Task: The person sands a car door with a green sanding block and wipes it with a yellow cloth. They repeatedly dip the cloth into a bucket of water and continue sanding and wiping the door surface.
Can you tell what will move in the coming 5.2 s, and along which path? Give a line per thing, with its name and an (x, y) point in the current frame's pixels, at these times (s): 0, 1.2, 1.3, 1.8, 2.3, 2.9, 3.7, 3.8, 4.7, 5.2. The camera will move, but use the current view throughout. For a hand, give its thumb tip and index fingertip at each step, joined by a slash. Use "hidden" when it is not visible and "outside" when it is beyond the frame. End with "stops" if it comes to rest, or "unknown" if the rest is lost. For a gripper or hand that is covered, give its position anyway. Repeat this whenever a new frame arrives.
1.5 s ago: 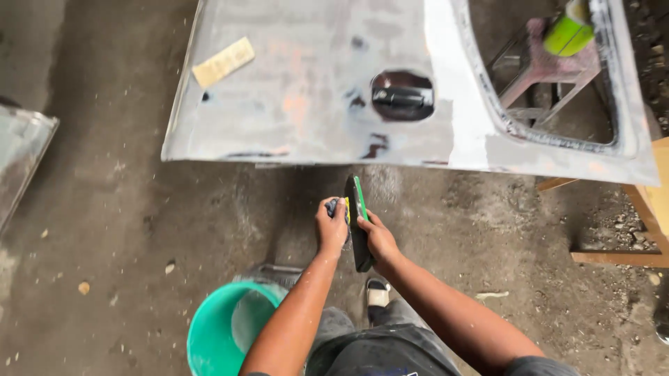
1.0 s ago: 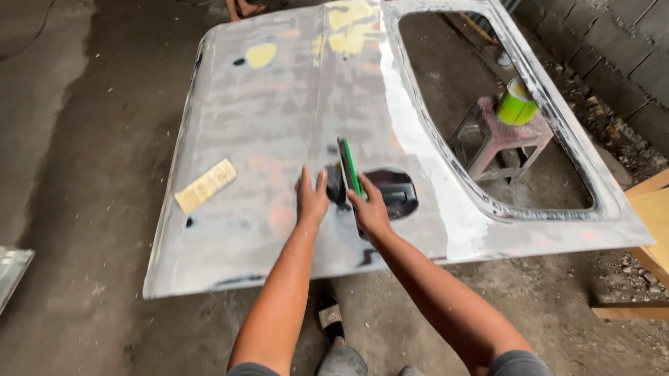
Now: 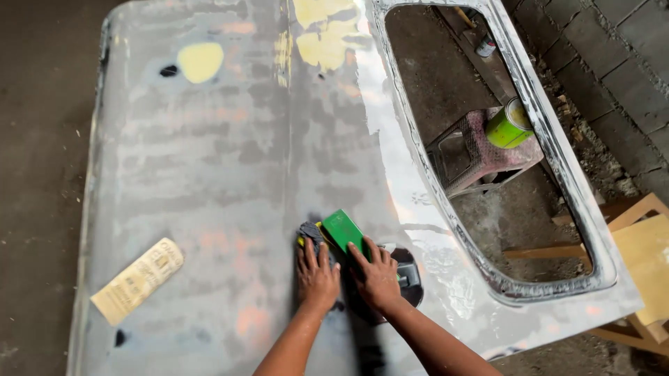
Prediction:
green sanding block: (348, 239) (358, 187) (357, 188) (351, 189) (351, 149) (357, 153) (347, 192) (370, 187) (328, 130) (342, 150)
yellow and grey cloth: (311, 236) (315, 174) (314, 176) (309, 181) (312, 177) (311, 184) (307, 187) stops
left hand: (338, 267)/(320, 241) (335, 198)/(324, 173) (334, 198)/(323, 173) (330, 206)/(317, 183) (334, 204)/(321, 179) (332, 210)/(320, 185) (325, 207)/(316, 188) stops
right hand: (355, 274)/(350, 243) (361, 215)/(365, 188) (360, 215)/(364, 188) (354, 214)/(356, 189) (355, 176)/(355, 153) (358, 178)/(361, 156) (355, 220)/(350, 194) (379, 210)/(376, 188) (339, 158)/(334, 132) (351, 177)/(348, 152)

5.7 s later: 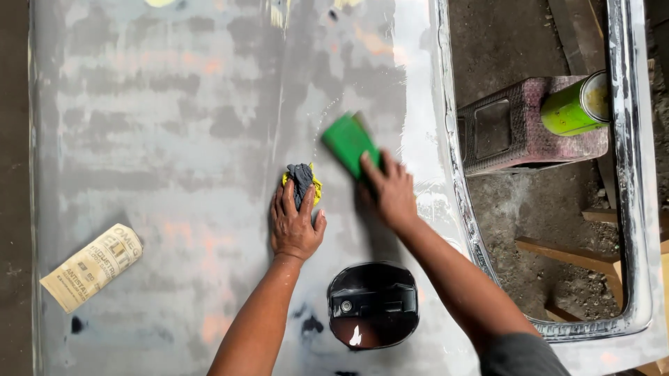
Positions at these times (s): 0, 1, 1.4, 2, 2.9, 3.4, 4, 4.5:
green sanding block: (355, 151) (365, 165) (408, 154) (429, 233) (383, 335) (448, 336) (550, 341) (568, 337)
yellow and grey cloth: (302, 183) (303, 181) (310, 225) (262, 310) (291, 346) (360, 356) (401, 359) (414, 357)
left hand: (323, 212)/(312, 186) (324, 210)/(314, 184) (326, 248)/(316, 226) (277, 322)/(261, 323) (297, 370)/(290, 351) outside/(360, 362) outside/(407, 364) outside/(416, 360)
right hand: (363, 190)/(365, 155) (370, 203)/(373, 169) (398, 183)/(411, 155) (411, 256)/(430, 231) (406, 368)/(398, 343) (445, 372)/(450, 342) (532, 363)/(547, 343) (539, 355)/(562, 336)

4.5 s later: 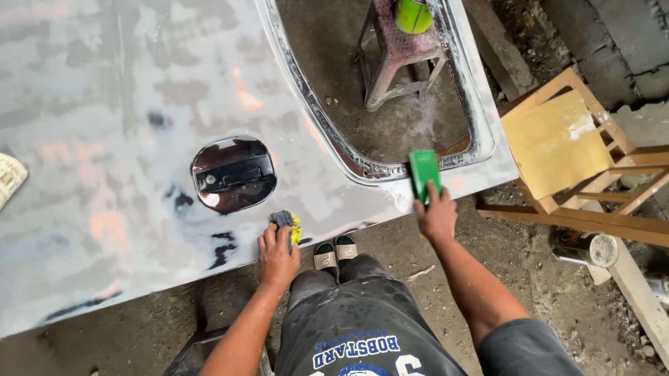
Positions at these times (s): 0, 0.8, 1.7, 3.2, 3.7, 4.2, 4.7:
green sanding block: (425, 180) (431, 163) (454, 151) (457, 128) (449, 127) (400, 6) (418, 61)
yellow and grey cloth: (285, 226) (372, 184) (423, 161) (432, 180) (443, 166) (434, 155) (428, 155)
left hand: (294, 244)/(286, 225) (380, 205)/(378, 186) (434, 179)/(427, 164) (447, 189)/(435, 181) (464, 160)/(451, 158) (448, 147)/(437, 150) (440, 149)/(430, 154)
right hand: (411, 205)/(422, 182) (435, 192)/(438, 165) (477, 165)/(459, 149) (483, 128)/(457, 126) (472, 121)/(451, 125) (421, 24)/(405, 8) (439, 59)/(421, 54)

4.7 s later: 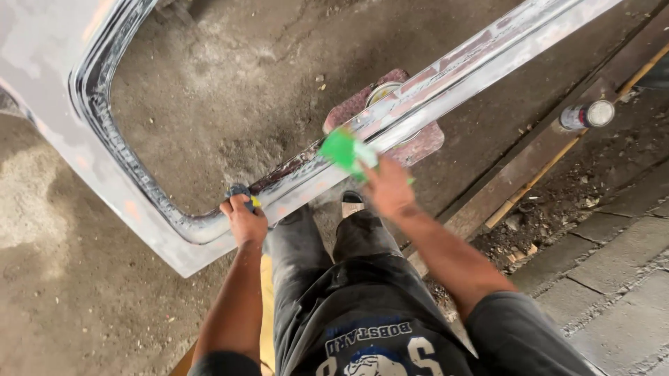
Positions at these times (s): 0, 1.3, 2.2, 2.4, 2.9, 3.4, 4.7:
green sanding block: (353, 158) (445, 95) (382, 122) (464, 66) (384, 125) (389, 124) (421, 114)
yellow and grey cloth: (243, 196) (385, 114) (299, 154) (295, 153) (299, 148) (329, 137) (358, 117)
left hand: (256, 211)/(243, 198) (391, 135)/(387, 120) (312, 173)/(301, 161) (310, 173)/(297, 161) (313, 169)/(301, 156) (341, 157)/(330, 140) (367, 141)/(360, 122)
right hand: (364, 184)/(361, 158) (442, 125)/(455, 95) (395, 147)/(388, 118) (458, 99)/(467, 65) (399, 150)/(392, 122) (401, 152)/(398, 120) (424, 146)/(429, 112)

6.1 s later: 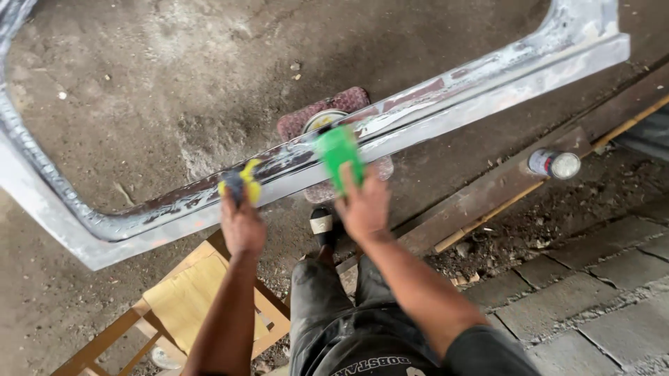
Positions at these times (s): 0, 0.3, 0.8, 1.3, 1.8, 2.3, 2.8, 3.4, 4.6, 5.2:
green sanding block: (342, 161) (319, 167) (285, 175) (395, 130) (363, 139) (278, 190) (319, 165) (436, 126) (378, 166) (359, 187)
yellow and grey cloth: (239, 185) (214, 190) (216, 182) (195, 184) (199, 184) (196, 182) (218, 177) (333, 162) (281, 196) (296, 185)
left hand: (247, 207)/(241, 184) (228, 212)/(220, 190) (226, 208)/(220, 184) (212, 208)/(199, 185) (215, 207)/(203, 183) (216, 203)/(202, 184) (236, 199)/(224, 177) (348, 197)/(338, 168) (296, 219)/(285, 202) (302, 212)/(295, 191)
right hand: (339, 190)/(342, 159) (334, 198)/(326, 166) (287, 205)/(286, 180) (373, 158)/(396, 129) (358, 173)/(366, 141) (297, 211)/(281, 192) (316, 203)/(321, 170) (428, 157)/(442, 127) (390, 191)/(385, 163) (370, 213)/(361, 187)

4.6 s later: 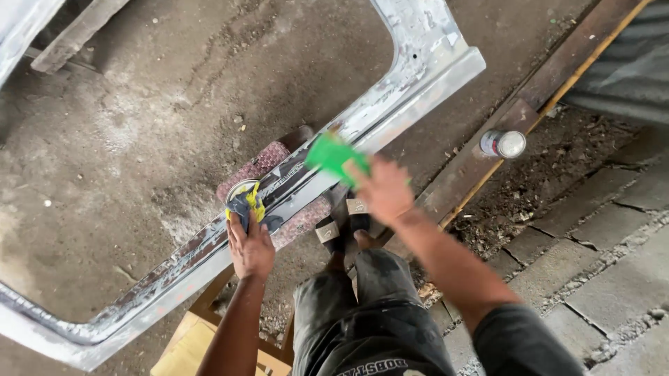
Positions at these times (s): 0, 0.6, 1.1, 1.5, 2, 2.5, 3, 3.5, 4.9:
green sanding block: (343, 162) (323, 187) (366, 141) (418, 89) (423, 81) (425, 89) (370, 150) (342, 172) (400, 131)
yellow and grey cloth: (246, 206) (257, 193) (284, 171) (281, 173) (285, 168) (289, 164) (291, 168) (290, 172) (289, 159)
left hand: (264, 228)/(251, 212) (268, 221)/(257, 200) (297, 199)/(289, 176) (294, 198)/(285, 177) (296, 193)/(290, 174) (297, 193)/(291, 174) (298, 194)/(292, 175) (300, 197)/(292, 178) (300, 200)/(290, 178)
right hand: (359, 187)/(350, 157) (340, 215)/(323, 188) (362, 176)/(369, 139) (399, 124)/(422, 89) (401, 125)/(420, 86) (413, 129)/(429, 93) (392, 182)/(382, 151) (359, 201)/(349, 170) (389, 166)/(411, 128)

